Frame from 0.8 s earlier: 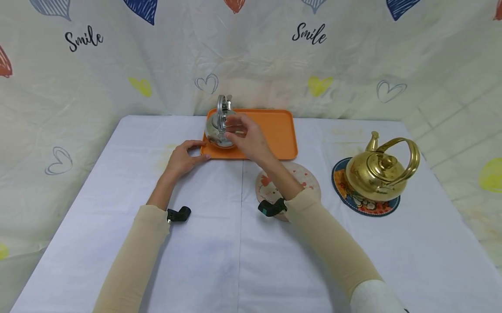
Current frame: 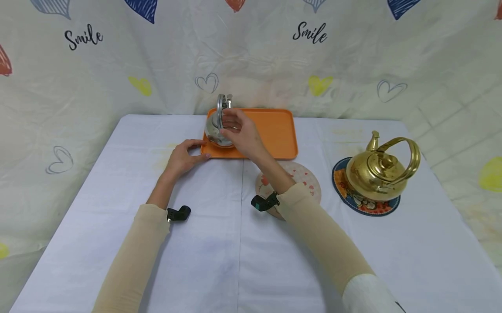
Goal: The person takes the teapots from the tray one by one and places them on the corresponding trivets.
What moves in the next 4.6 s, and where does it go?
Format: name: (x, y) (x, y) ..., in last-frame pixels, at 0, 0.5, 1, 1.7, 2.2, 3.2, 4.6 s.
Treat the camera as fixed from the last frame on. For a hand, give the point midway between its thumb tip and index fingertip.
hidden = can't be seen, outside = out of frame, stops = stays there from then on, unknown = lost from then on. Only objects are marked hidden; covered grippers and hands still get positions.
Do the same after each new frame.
silver teapot: (221, 128) (222, 128) (221, 129) (225, 127) (234, 124) (252, 123) (270, 130)
right hand: (227, 120) (226, 118) (224, 121) (232, 117) (242, 114) (262, 113) (281, 122)

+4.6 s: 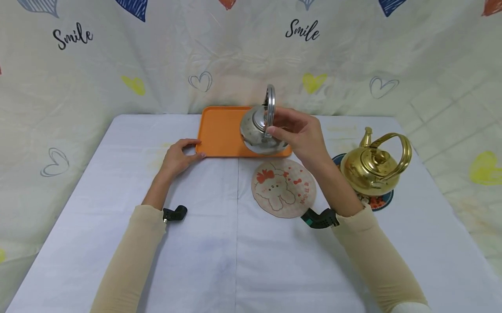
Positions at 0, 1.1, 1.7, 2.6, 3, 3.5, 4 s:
silver teapot: (264, 128) (276, 142) (280, 151) (283, 165) (284, 169) (284, 177) (284, 179)
right hand: (274, 120) (286, 133) (290, 143) (297, 157) (298, 161) (297, 170) (299, 176)

